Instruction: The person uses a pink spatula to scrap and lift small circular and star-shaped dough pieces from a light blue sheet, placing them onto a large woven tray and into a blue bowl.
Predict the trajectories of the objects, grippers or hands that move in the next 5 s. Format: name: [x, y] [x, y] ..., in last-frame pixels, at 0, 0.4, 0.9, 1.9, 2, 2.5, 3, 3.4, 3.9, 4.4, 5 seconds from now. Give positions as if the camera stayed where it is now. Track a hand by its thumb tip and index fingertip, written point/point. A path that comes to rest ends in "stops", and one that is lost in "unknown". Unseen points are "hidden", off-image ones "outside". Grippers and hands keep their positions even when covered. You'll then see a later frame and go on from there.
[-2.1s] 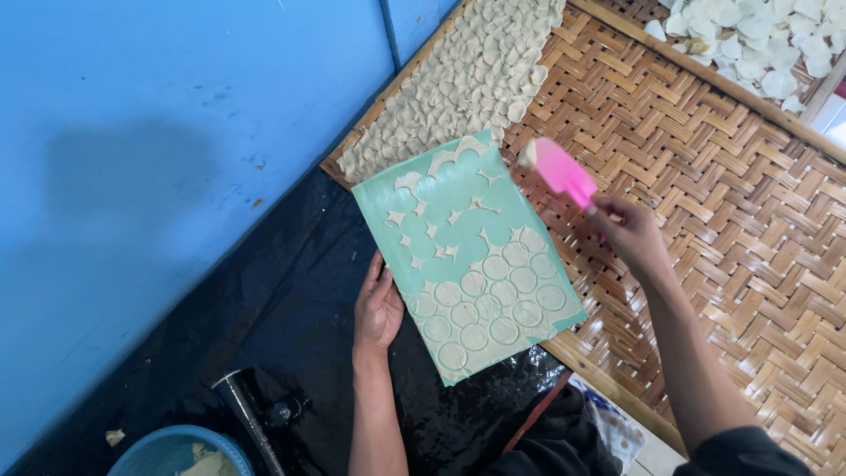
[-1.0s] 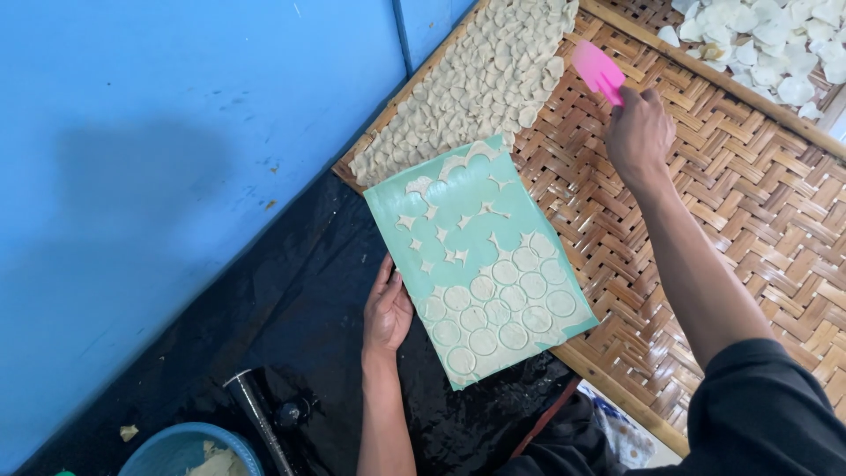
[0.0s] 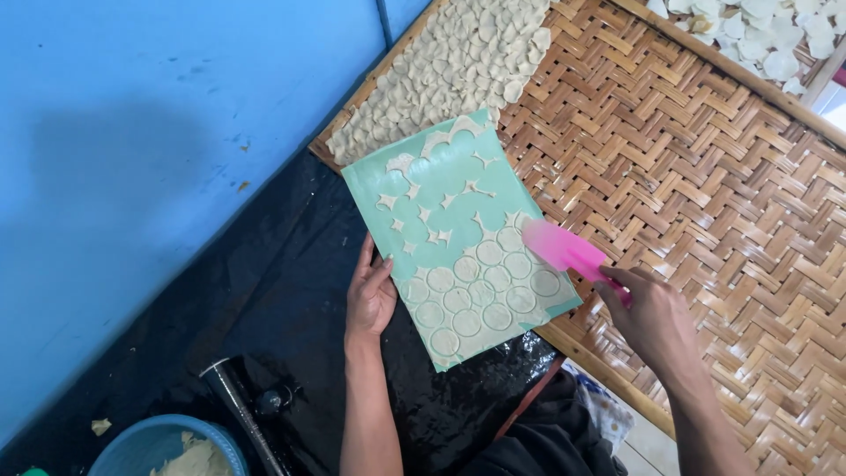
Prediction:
pink spatula: [568, 251] [564, 249] [559, 242] [585, 109] [594, 73] [587, 28] [584, 73] [566, 215] [559, 221] [549, 207] [603, 21]
light blue-green sheet: [459, 239] [457, 238] [459, 239] [462, 240] [462, 243] [462, 239] [454, 232] [441, 223] [442, 228] [446, 226] [452, 228]
round dough piece: [512, 239] [512, 239] [512, 239] [549, 88] [559, 51] [548, 32] hidden hidden hidden hidden hidden
round dough piece: [523, 223] [523, 223] [523, 223] [523, 223] [523, 223] [523, 223] [523, 223] [523, 223] [523, 223] [498, 200] outside
left hand: [390, 260]/[380, 226] [389, 260]/[378, 223] [390, 259]/[379, 223] [390, 259]/[380, 224] [389, 260]/[380, 226] [387, 258]/[380, 224] [379, 256]/[367, 225] [371, 251]/[364, 221] [372, 254]/[366, 223] stops
right hand: [598, 286]/[602, 271] [593, 282]/[598, 270] [590, 274]/[595, 263] [606, 151]/[603, 145] [609, 110]/[609, 106] [599, 61]/[606, 58] [609, 114]/[612, 107] [590, 250]/[598, 238] [587, 250]/[593, 243] [583, 243]/[581, 236] [616, 60]/[618, 58]

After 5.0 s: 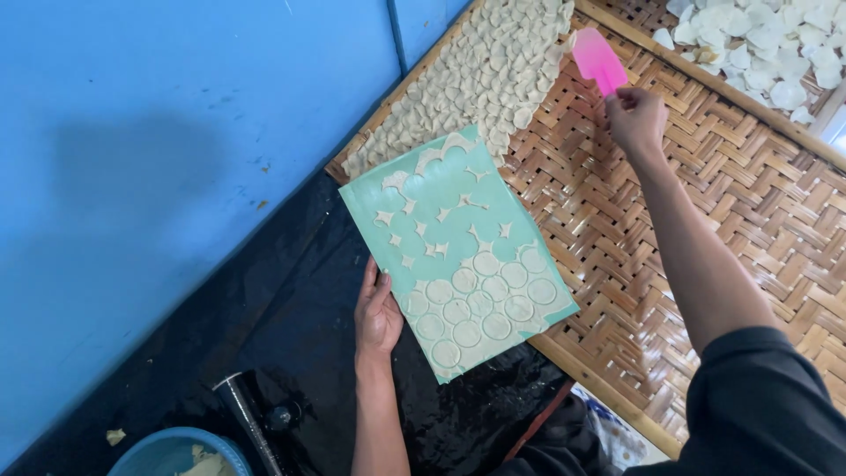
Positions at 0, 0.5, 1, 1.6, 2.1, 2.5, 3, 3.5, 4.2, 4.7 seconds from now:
pink spatula: [599, 62] [591, 50] [569, 124] [466, 262] [443, 269] [453, 266] [440, 261] [483, 256] [526, 251] [492, 262]
light blue-green sheet: [459, 253] [461, 252] [457, 251] [455, 256] [460, 255] [467, 259] [459, 284] [437, 263] [384, 253] [385, 238]
left hand: [387, 276]/[382, 247] [389, 276]/[385, 248] [394, 275]/[387, 244] [402, 273]/[412, 258] [403, 272]/[411, 255] [408, 274]/[421, 265] [395, 280]/[414, 271] [387, 297]/[417, 286] [398, 310]/[393, 285] [395, 303]/[378, 282]
right hand: [612, 97]/[615, 94] [611, 85]/[610, 80] [596, 162]/[599, 151] [512, 288]/[508, 276] [481, 295]/[478, 280] [487, 291]/[488, 278] [500, 322]/[487, 285] unknown

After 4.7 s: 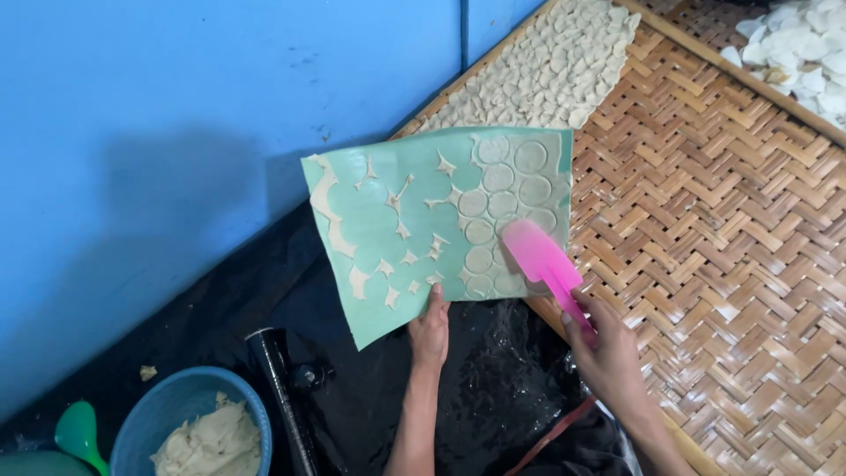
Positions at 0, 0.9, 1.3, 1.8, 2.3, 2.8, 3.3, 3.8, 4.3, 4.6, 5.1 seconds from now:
pink spatula: [545, 262] [507, 242] [506, 243] [546, 211] [651, 97] [653, 96] [569, 196] [513, 220] [505, 218] [503, 221] [505, 214]
light blue-green sheet: [436, 225] [420, 231] [420, 232] [421, 232] [424, 240] [423, 242] [427, 239] stops
round dough piece: [478, 231] [478, 231] [464, 223] [511, 185] [631, 68] stops
right hand: [566, 318]/[573, 296] [538, 289]/[538, 267] [534, 285]/[534, 265] [575, 263]/[569, 250] [658, 135]/[662, 127] [663, 129]/[666, 122] [604, 239]/[602, 225] [543, 263]/[544, 241] [536, 259]/[535, 240] [539, 263]/[535, 247] [536, 255]/[534, 235]

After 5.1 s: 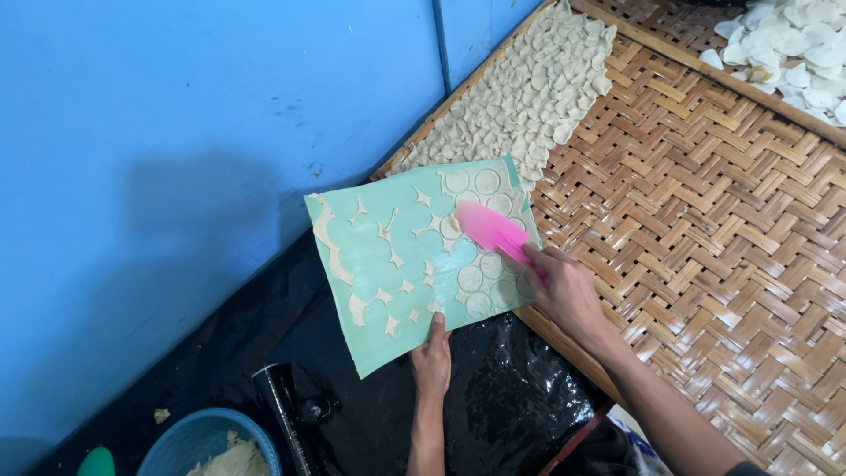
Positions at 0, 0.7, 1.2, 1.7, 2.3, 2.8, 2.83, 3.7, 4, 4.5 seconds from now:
pink spatula: [494, 230] [502, 232] [640, 98] [649, 86] [524, 245] [521, 279] [521, 278] [509, 285] [538, 250] [649, 81]
round dough piece: [451, 226] [461, 222] [606, 79] [611, 75] hidden hidden hidden hidden hidden hidden
round dough piece: [471, 279] [471, 279] [471, 279] [471, 279] [471, 279] [471, 279] [471, 279] [463, 285] [493, 240] [615, 65]
right hand: [529, 268]/[526, 249] [544, 271]/[535, 258] [651, 136]/[653, 126] [668, 123]/[666, 106] [563, 283]/[560, 266] [558, 311]/[557, 296] [557, 311]/[556, 296] [555, 315]/[544, 300] [582, 290]/[569, 277] [657, 121]/[658, 114]

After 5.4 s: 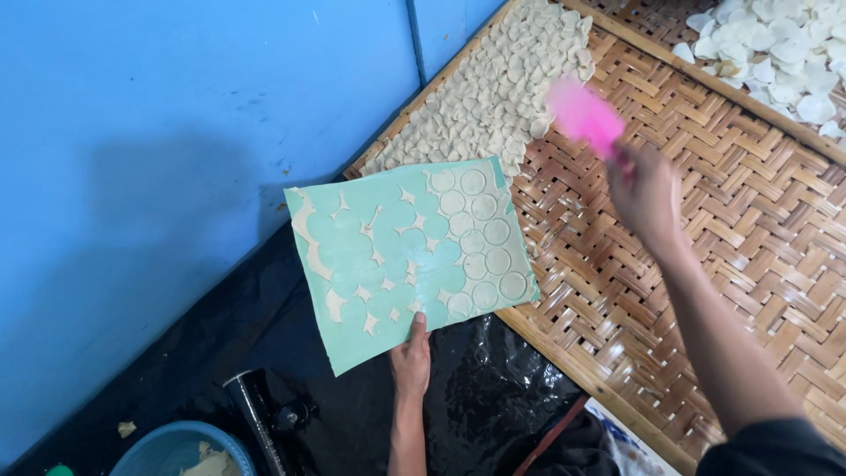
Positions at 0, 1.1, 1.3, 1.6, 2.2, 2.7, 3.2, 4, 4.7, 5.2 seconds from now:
pink spatula: [587, 118] [517, 241] [515, 241] [511, 245] [519, 231] [624, 73] [627, 64] [531, 210] [511, 225] [509, 223]
round dough piece: [472, 242] [472, 242] [472, 242] [469, 241] [478, 222] [594, 52] hidden hidden hidden hidden
right hand: [617, 158]/[616, 150] [551, 273]/[553, 263] [551, 273]/[552, 262] [548, 273]/[548, 262] [564, 271]/[553, 259] [635, 114]/[634, 107] [641, 96]/[644, 87] [570, 244]/[568, 234] [544, 258]/[545, 244] [541, 254]/[542, 243]

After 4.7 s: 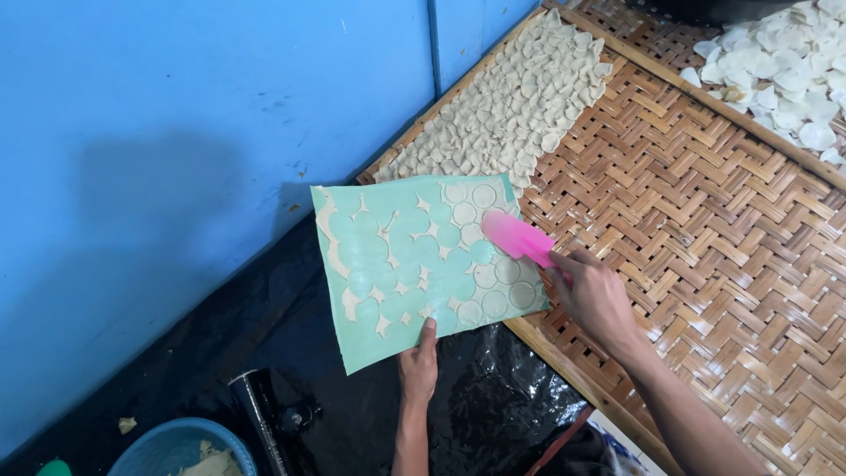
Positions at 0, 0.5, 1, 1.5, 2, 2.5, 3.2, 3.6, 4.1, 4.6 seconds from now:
pink spatula: [518, 238] [516, 236] [518, 233] [643, 87] [645, 55] [634, 62] [513, 223] [507, 223] [500, 225] [557, 182]
round dough piece: [472, 234] [472, 233] [478, 223] [613, 67] [609, 61] hidden hidden hidden hidden hidden
round dough piece: [464, 213] [464, 213] [464, 213] [464, 213] [464, 213] [464, 213] [464, 213] [464, 213] [461, 210] [520, 164]
right hand: [550, 271]/[551, 258] [547, 268]/[547, 257] [561, 270]/[553, 255] [650, 126]/[651, 120] [651, 88]/[656, 83] [654, 107]/[655, 94] [540, 257]/[543, 241] [537, 258]/[538, 244] [533, 258]/[531, 246] [584, 225]/[576, 219]

